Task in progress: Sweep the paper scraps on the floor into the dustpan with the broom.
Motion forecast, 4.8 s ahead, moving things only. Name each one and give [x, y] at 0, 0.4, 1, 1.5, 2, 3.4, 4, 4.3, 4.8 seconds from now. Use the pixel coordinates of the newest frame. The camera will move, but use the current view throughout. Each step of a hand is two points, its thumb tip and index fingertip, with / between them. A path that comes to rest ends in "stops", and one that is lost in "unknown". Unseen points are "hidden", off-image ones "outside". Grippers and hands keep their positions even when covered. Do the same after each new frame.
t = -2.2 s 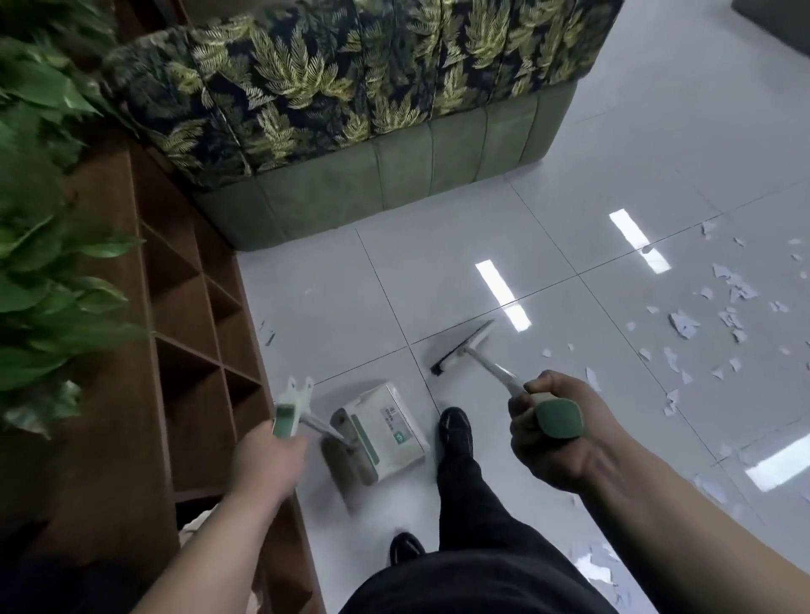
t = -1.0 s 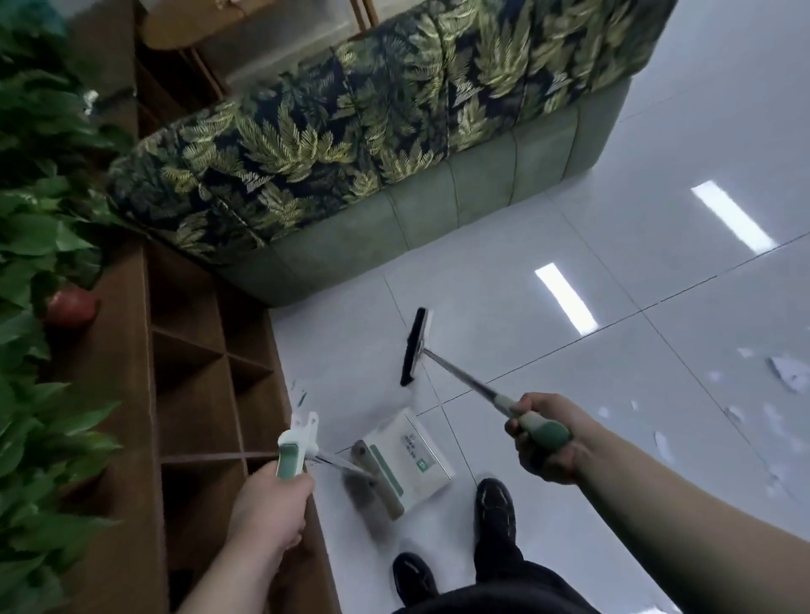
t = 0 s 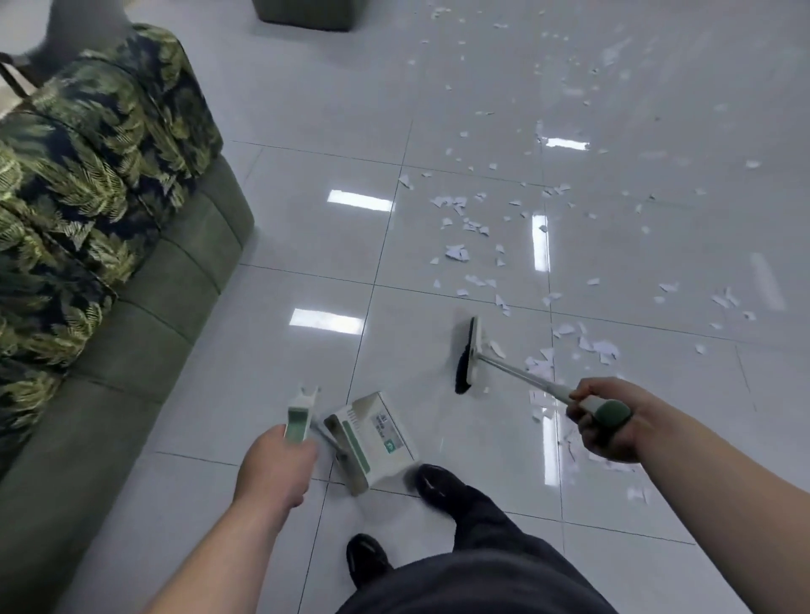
broom with green and white handle: [525, 376] [593, 413] [745, 438] outside outside [663, 337] [708, 269] [758, 270] outside
long-handled white and green dustpan: [367, 442] [403, 444] [583, 407] [696, 408] [686, 365] [573, 272] [615, 277] [667, 287] [743, 314]
pile of white paper scraps: [572, 373] [595, 409] [666, 418] [669, 399] [669, 399] [630, 336] [638, 273] [652, 235] [569, 256]
left hand: [299, 454]/[303, 453] [349, 430]/[350, 428] [521, 372]/[525, 363] [625, 349]/[630, 343] [621, 304]/[630, 296] [536, 240]/[540, 232] [572, 244]/[578, 234] [615, 246]/[620, 238] [679, 253]/[687, 244]
right hand: [571, 408]/[569, 407] [648, 470]/[649, 465] [802, 498]/[780, 488] outside outside [642, 343]/[644, 351] [700, 278]/[698, 284] [766, 292]/[757, 295] outside

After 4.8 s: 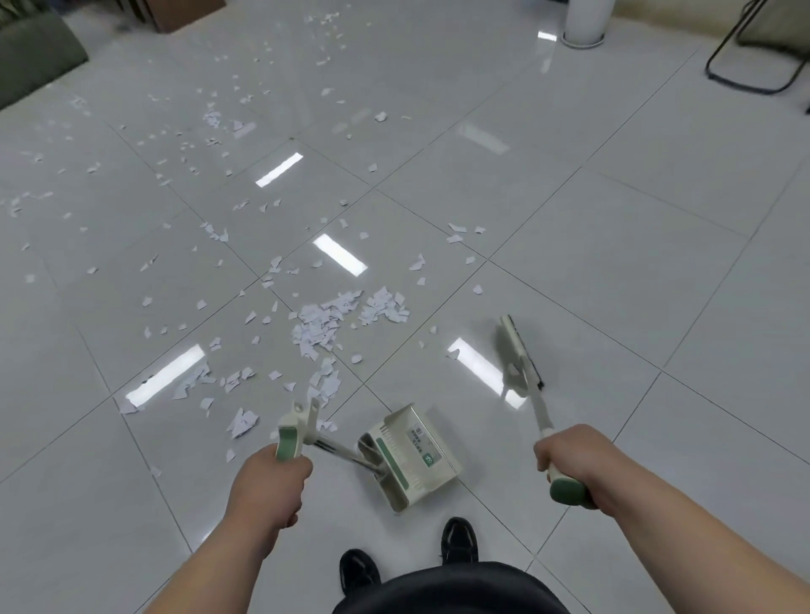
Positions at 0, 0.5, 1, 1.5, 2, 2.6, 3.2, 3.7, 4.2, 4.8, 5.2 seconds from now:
broom with green and white handle: [538, 403] [477, 360] [369, 343] [175, 446] [83, 460] [59, 383] outside [109, 414] [176, 271] [62, 325] outside
long-handled white and green dustpan: [405, 460] [398, 440] [279, 453] [118, 521] [3, 596] [10, 600] [30, 599] [84, 546] [140, 412] [85, 392] outside
pile of white paper scraps: [332, 323] [332, 323] [332, 323] [332, 323] [332, 323] [226, 330] [243, 316] [243, 316] [263, 297] [266, 304] [266, 304]
left hand: [295, 477]/[287, 468] [288, 452]/[282, 446] [181, 496]/[173, 490] [25, 566]/[13, 563] outside outside outside outside [56, 475]/[66, 474] outside outside
right hand: [543, 467]/[547, 460] [464, 405]/[469, 395] [382, 373]/[384, 363] [170, 449]/[164, 444] [80, 411]/[83, 400] [64, 374]/[77, 369] [19, 491]/[49, 481] [135, 385]/[157, 390] [198, 263]/[203, 264] [93, 312]/[99, 316] [14, 378]/[29, 381]

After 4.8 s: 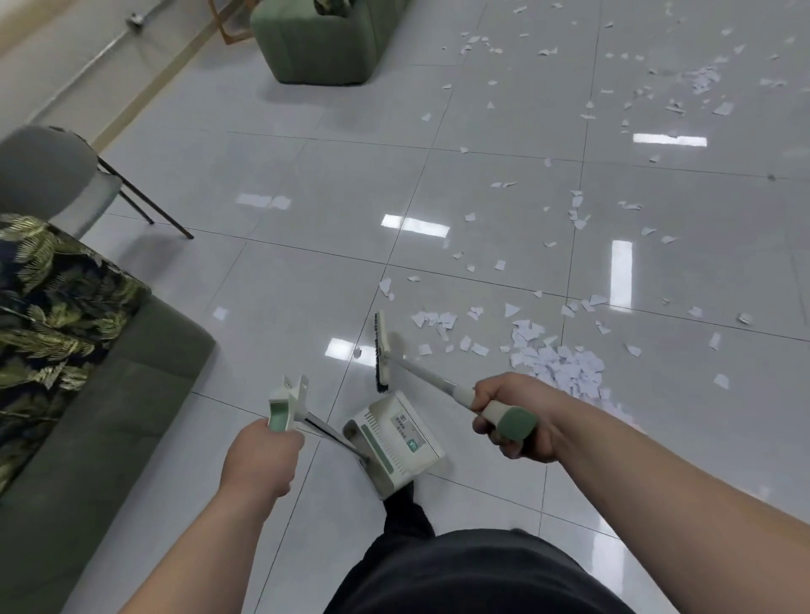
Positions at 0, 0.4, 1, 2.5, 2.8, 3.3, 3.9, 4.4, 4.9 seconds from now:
broom with green and white handle: [440, 384] [342, 334] [431, 326] [514, 214] [537, 200] [424, 129] [440, 147] [498, 118] [512, 89]
long-handled white and green dustpan: [391, 444] [308, 383] [288, 363] [413, 241] [437, 214] [383, 170] [351, 147] [409, 138] [468, 117]
pile of white paper scraps: [563, 367] [563, 367] [517, 347] [517, 227] [520, 211] [542, 353] stops
left hand: [284, 448]/[285, 444] [226, 391]/[226, 385] [236, 348]/[234, 347] [350, 222]/[351, 218] [374, 189]/[376, 182] [338, 155]/[338, 148] [330, 141]/[327, 138] [369, 119]/[369, 116] [417, 96]/[418, 90]
right hand: [477, 412]/[474, 409] [366, 353]/[370, 354] [450, 348]/[453, 351] [529, 231]/[530, 238] [541, 219]/[544, 225] [431, 148]/[436, 150] [448, 161]/[450, 171] [500, 131]/[504, 137] [522, 101]/[521, 109]

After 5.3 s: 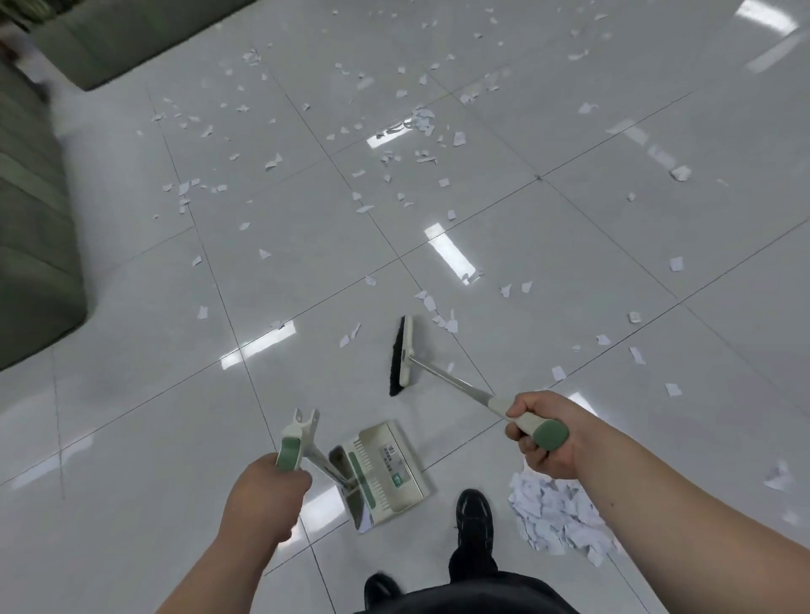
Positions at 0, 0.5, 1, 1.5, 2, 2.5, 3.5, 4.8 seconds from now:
broom with green and white handle: [468, 389] [588, 447] outside outside [485, 491] [582, 420] outside [696, 589]
long-handled white and green dustpan: [376, 476] [417, 424] [403, 442] [374, 450] [356, 420] [387, 429] outside [477, 385]
pile of white paper scraps: [557, 513] [557, 513] [557, 513] [557, 513] [508, 457] [588, 375] [592, 324] [592, 324]
left hand: [290, 488]/[289, 483] [347, 397]/[346, 394] [362, 387]/[361, 384] [353, 392]/[348, 393] [323, 379]/[317, 376] [352, 383]/[348, 380] [582, 504]/[591, 503] [441, 344]/[439, 340]
right hand: [510, 421]/[505, 419] [628, 520]/[624, 510] outside outside [496, 482]/[507, 491] [586, 435]/[586, 443] outside outside

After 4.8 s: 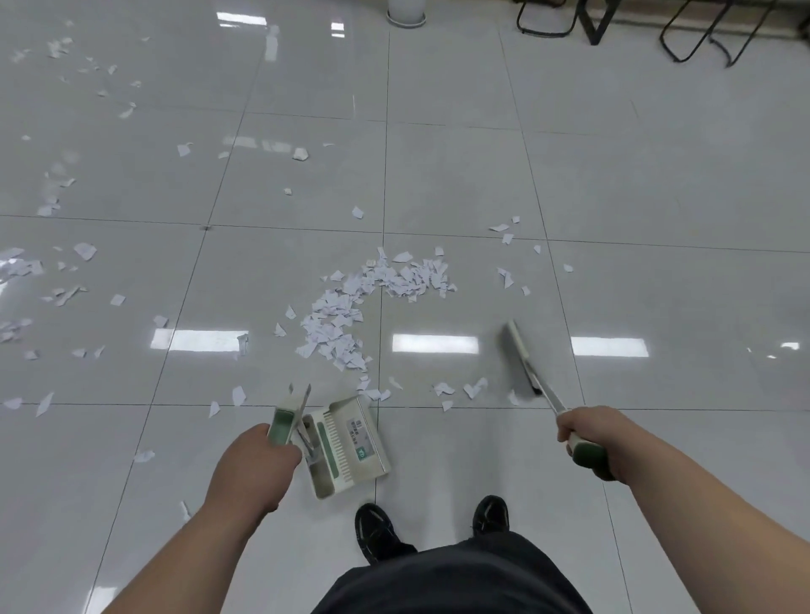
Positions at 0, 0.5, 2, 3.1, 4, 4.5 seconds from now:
broom with green and white handle: [548, 392] [446, 419] [784, 396] [529, 219] [460, 177] [633, 148]
long-handled white and green dustpan: [342, 447] [309, 490] [608, 374] [446, 266] [430, 242] [528, 189]
left hand: [279, 457]/[274, 457] [232, 504]/[223, 504] [529, 359]/[532, 355] [401, 281]/[400, 274] [388, 246]/[389, 237] [482, 184]/[486, 179]
right hand: [566, 443]/[564, 438] [452, 453]/[454, 446] [789, 441]/[784, 436] [534, 248]/[535, 249] [488, 197]/[485, 195] [652, 174]/[647, 176]

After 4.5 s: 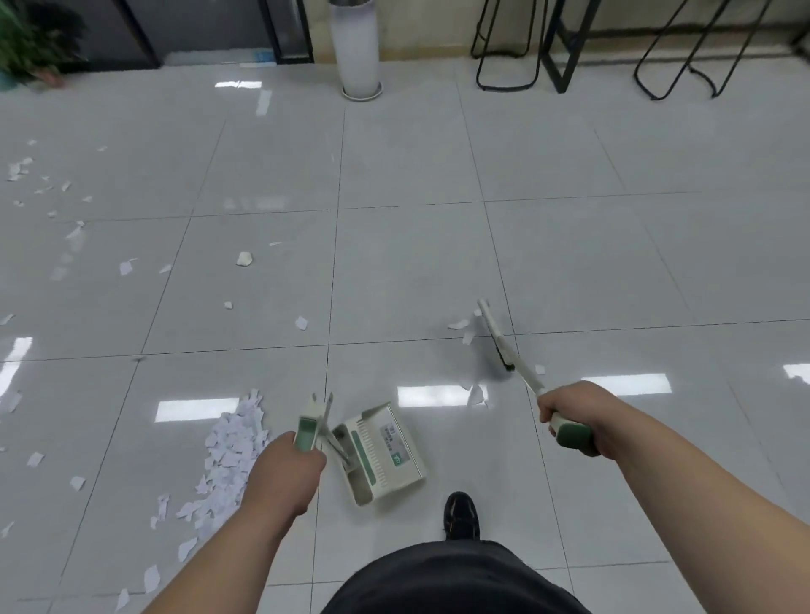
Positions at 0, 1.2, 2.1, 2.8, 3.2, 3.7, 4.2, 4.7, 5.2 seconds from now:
broom with green and white handle: [524, 371] [424, 388] [384, 348] [171, 385] [226, 385] [204, 435] [167, 508] outside [192, 587]
long-handled white and green dustpan: [375, 454] [332, 452] [242, 442] [139, 524] [136, 556] [185, 586] outside outside outside
pile of white paper scraps: [230, 458] [230, 458] [230, 458] [164, 459] [187, 457] [187, 457] [132, 525] [113, 609] [113, 609]
left hand: [305, 462]/[304, 461] [257, 485]/[249, 484] [158, 511]/[148, 508] outside outside outside outside outside outside
right hand: [547, 421]/[547, 413] [482, 421]/[475, 419] [395, 388]/[400, 383] [197, 389]/[207, 382] [246, 414]/[247, 406] [189, 440]/[188, 434] [201, 506]/[201, 496] outside [249, 553]/[254, 544]

